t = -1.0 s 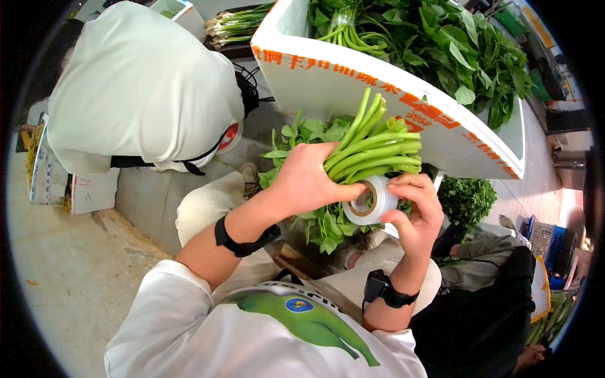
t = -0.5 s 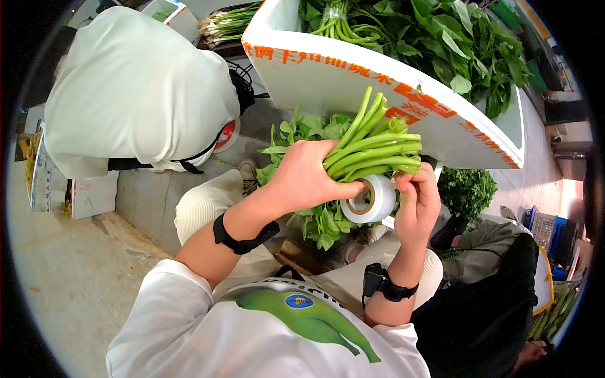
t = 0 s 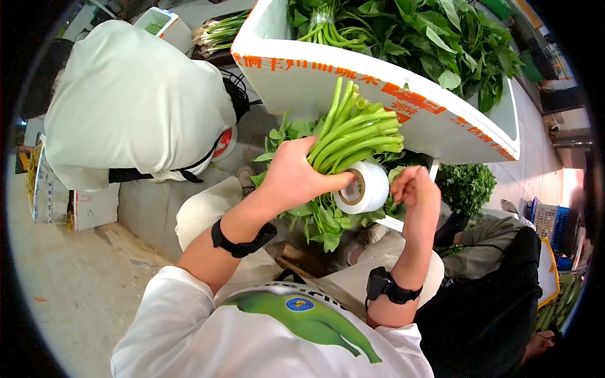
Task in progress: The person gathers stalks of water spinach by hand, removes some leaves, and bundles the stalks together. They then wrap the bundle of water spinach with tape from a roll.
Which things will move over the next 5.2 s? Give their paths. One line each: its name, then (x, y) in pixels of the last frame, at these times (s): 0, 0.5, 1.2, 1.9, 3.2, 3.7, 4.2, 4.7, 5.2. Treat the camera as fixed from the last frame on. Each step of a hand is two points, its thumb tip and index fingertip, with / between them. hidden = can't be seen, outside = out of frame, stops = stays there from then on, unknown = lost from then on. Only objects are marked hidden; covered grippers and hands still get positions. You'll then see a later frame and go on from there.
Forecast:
bunch of water spinach: (331, 159) (331, 151) (340, 160) (346, 165) (352, 146) (361, 152) (366, 160) stops
roll of clear tape: (361, 187) (385, 172) (376, 170) (372, 180) (372, 180) (386, 179) (392, 174) (397, 178) (392, 178)
left hand: (347, 176)/(341, 151) (347, 164)/(339, 141) (354, 172)/(353, 149) (353, 174)/(356, 146) (370, 150)/(362, 131) (380, 153)/(371, 134) (384, 164)/(388, 137) (377, 164)/(383, 150) (381, 159)/(373, 125)
right hand: (422, 167)/(398, 177) (371, 187)/(387, 178) (352, 173)/(378, 182) (380, 205)/(382, 194) (359, 190)/(384, 168) (373, 176)/(393, 170) (375, 170)/(396, 163) (380, 173)/(398, 172) (383, 167)/(393, 168)

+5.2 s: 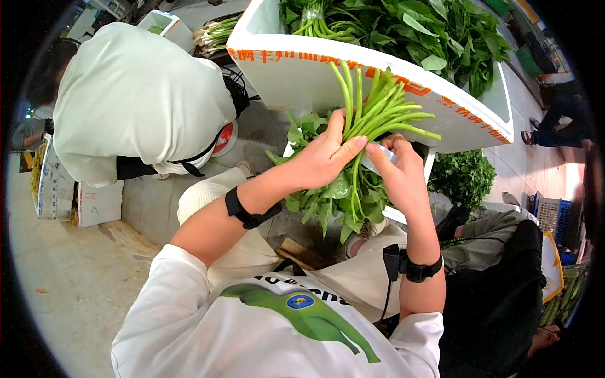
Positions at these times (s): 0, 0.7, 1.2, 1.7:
bunch of water spinach: (354, 144) (353, 151) (340, 151) (341, 153)
roll of clear tape: (380, 158) (365, 163) (362, 165) (366, 168)
left hand: (365, 136)/(358, 107) (361, 168)/(369, 116) (348, 169)/(355, 119) (348, 179)/(362, 123)
right hand: (369, 146)/(381, 149) (363, 150)/(364, 148) (349, 168)/(359, 157) (358, 163)/(362, 156)

